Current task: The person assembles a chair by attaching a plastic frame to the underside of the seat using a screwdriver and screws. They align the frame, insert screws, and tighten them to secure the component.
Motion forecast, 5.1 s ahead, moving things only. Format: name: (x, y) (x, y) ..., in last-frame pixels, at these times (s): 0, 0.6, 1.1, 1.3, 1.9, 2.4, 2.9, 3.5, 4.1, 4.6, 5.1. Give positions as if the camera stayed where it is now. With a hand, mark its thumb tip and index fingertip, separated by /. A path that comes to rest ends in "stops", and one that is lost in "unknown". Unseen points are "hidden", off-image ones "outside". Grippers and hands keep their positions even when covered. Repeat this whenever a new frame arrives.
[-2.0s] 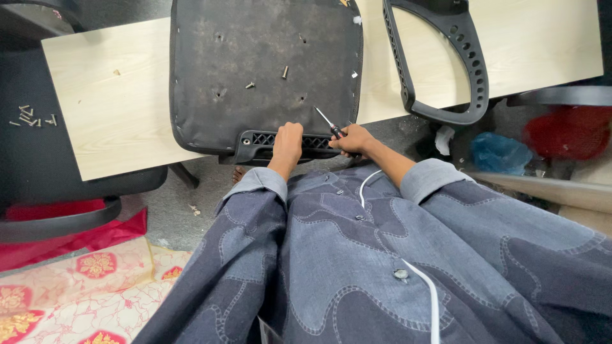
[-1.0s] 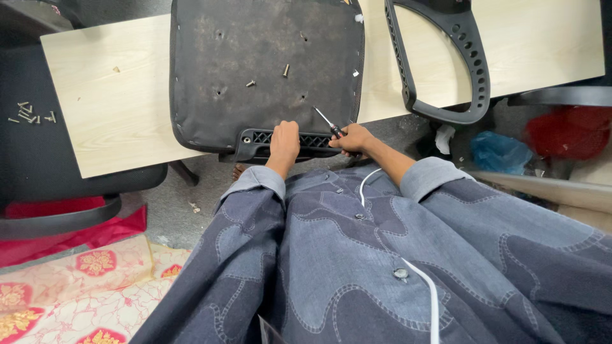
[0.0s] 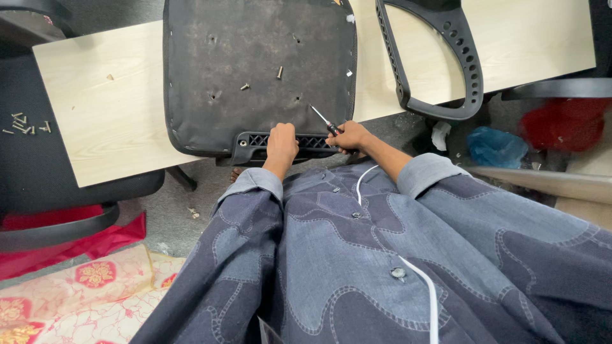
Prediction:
screwdriver with red and black handle: (331, 127) (330, 127) (311, 118) (314, 110) (303, 125) (298, 126) (295, 125) (292, 124) (290, 140) (287, 149) (278, 153)
black plastic armrest frame: (299, 145) (298, 144) (303, 146) (297, 141) (294, 136) (292, 136) (309, 141) (290, 142) (245, 141) (300, 144) (295, 149)
silver screw: hidden hidden hidden (287, 134) (287, 134) (287, 134) (287, 134) (287, 134) (292, 137) (296, 140) (293, 146)
left hand: (291, 140)/(291, 137) (289, 138)/(290, 134) (293, 138)/(296, 134) (285, 139)/(286, 132) (283, 137)/(279, 132) (283, 136)/(279, 132) (290, 128)/(297, 129) (275, 133)/(277, 125) (292, 143)/(287, 128) (282, 139)/(283, 147) (276, 155)/(276, 150)
right hand: (327, 142)/(331, 141) (325, 141)/(329, 141) (317, 123)/(321, 119) (320, 116)/(321, 105) (307, 129)/(305, 124) (301, 127)/(309, 127) (294, 125)/(313, 132) (291, 131)/(301, 119) (291, 123)/(304, 147) (319, 125)/(317, 130) (319, 123)/(314, 125)

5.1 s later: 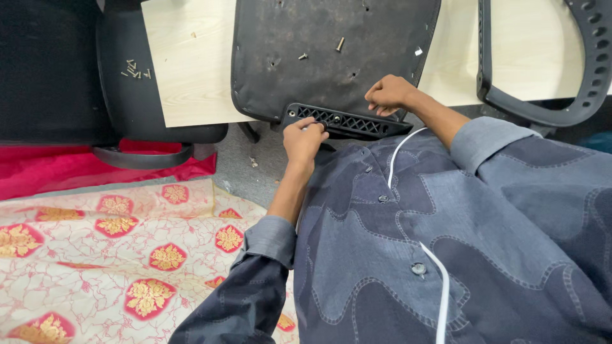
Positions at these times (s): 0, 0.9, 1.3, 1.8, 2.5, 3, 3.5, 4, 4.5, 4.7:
screwdriver with red and black handle: (319, 124) (315, 126) (310, 120) (309, 118) (315, 135) (314, 121) (318, 126) (325, 120) (322, 124) (321, 125)
black plastic armrest frame: (341, 123) (313, 100) (313, 100) (328, 109) (333, 112) (332, 113) (334, 112) (332, 111) (341, 111) (342, 111)
silver screw: (337, 119) (326, 103) (324, 101) (322, 99) (330, 110) stops
left hand: (317, 126)/(318, 121) (321, 114)/(313, 114) (319, 115)/(307, 105) (309, 122)/(310, 108) (306, 129)/(319, 126) (316, 125)/(312, 114) (313, 120)/(313, 122) (322, 121)/(324, 128) (329, 128)/(328, 117) (328, 127)/(328, 118)
right hand: (371, 99)/(366, 101) (324, 123)/(313, 119) (321, 121)/(315, 109) (350, 116)/(350, 104) (359, 116)/(356, 118) (364, 118)/(362, 118) stops

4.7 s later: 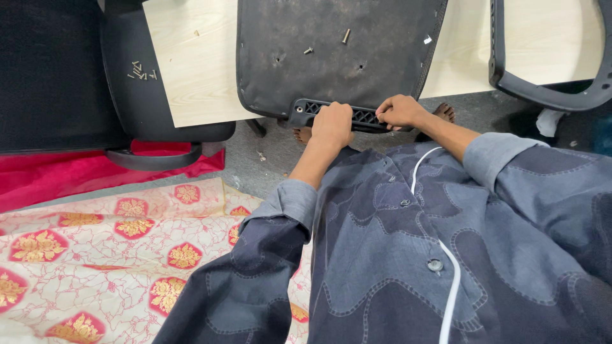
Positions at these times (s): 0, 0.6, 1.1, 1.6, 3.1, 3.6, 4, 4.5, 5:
screwdriver with red and black handle: (335, 127) (332, 131) hidden hidden hidden (349, 117) stops
black plastic armrest frame: (358, 117) (352, 115) (356, 117) (325, 107) stops
silver screw: (345, 112) (346, 112) (349, 115) hidden (356, 103) (355, 103) (350, 104) (346, 108) hidden
left hand: (343, 130)/(342, 120) (325, 118)/(333, 117) (344, 121)/(337, 123) (347, 132)/(346, 122) (345, 118)/(343, 118) (360, 119)/(351, 119) (350, 122)/(358, 132) (355, 130)/(346, 131) (349, 120)/(349, 117)
right hand: (381, 117)/(379, 115) (380, 116)/(379, 115) (380, 116)/(378, 116) (348, 123)/(349, 131) (346, 108)/(345, 116) (350, 108)/(345, 118) (348, 114)/(342, 125) (347, 119)/(343, 129) (347, 112)/(345, 119)

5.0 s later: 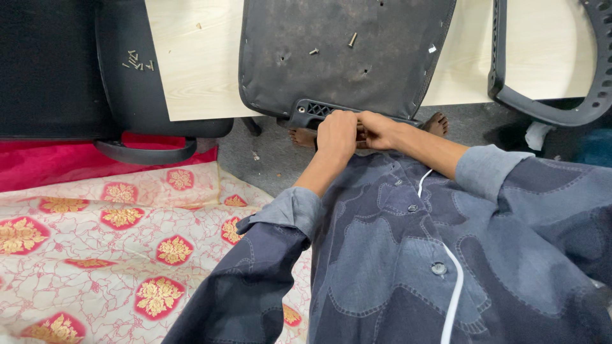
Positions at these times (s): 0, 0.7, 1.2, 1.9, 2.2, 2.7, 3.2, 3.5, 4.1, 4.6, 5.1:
left hand: (349, 126)/(349, 123) (352, 134)/(339, 127) (355, 135)/(344, 120) (345, 138)/(343, 125) (348, 130)/(341, 123) (345, 131)/(343, 121) (347, 137)/(351, 121) (349, 118)/(333, 115) (350, 133)/(344, 129) (345, 130)/(339, 116) (342, 136)/(335, 135)
right hand: (347, 117)/(344, 124) (343, 117)/(338, 127) (343, 115)/(339, 126) (341, 117)/(342, 128) (344, 117)/(346, 126) (343, 117)/(344, 128) (343, 117)/(345, 128) (347, 118)/(346, 128) (343, 120)/(343, 132) (347, 121)/(345, 128) (348, 129)/(345, 137)

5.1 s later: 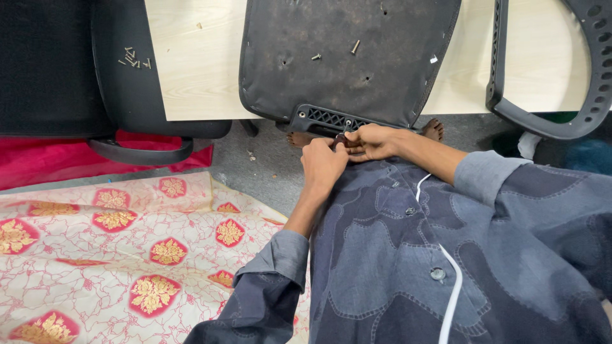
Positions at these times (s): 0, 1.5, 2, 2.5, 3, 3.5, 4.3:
screwdriver with red and black handle: (339, 140) hidden (351, 142) (357, 143) (401, 122) (421, 129) (404, 123)
long silver screw: (355, 47) (355, 47) (355, 47) (355, 47) (355, 47) (349, 26) (364, 96)
left hand: (341, 142)/(334, 141) (343, 145)/(348, 137) (364, 147)/(348, 130) (358, 152)/(363, 134) (343, 96)/(338, 86) (350, 37)/(339, 30) (367, 101)/(369, 105)
right hand: (345, 134)/(342, 141) (340, 123)/(340, 137) (349, 125)/(345, 134) (347, 128)/(348, 136) (390, 111)/(373, 123) (411, 111)/(394, 122) (384, 112)/(387, 116)

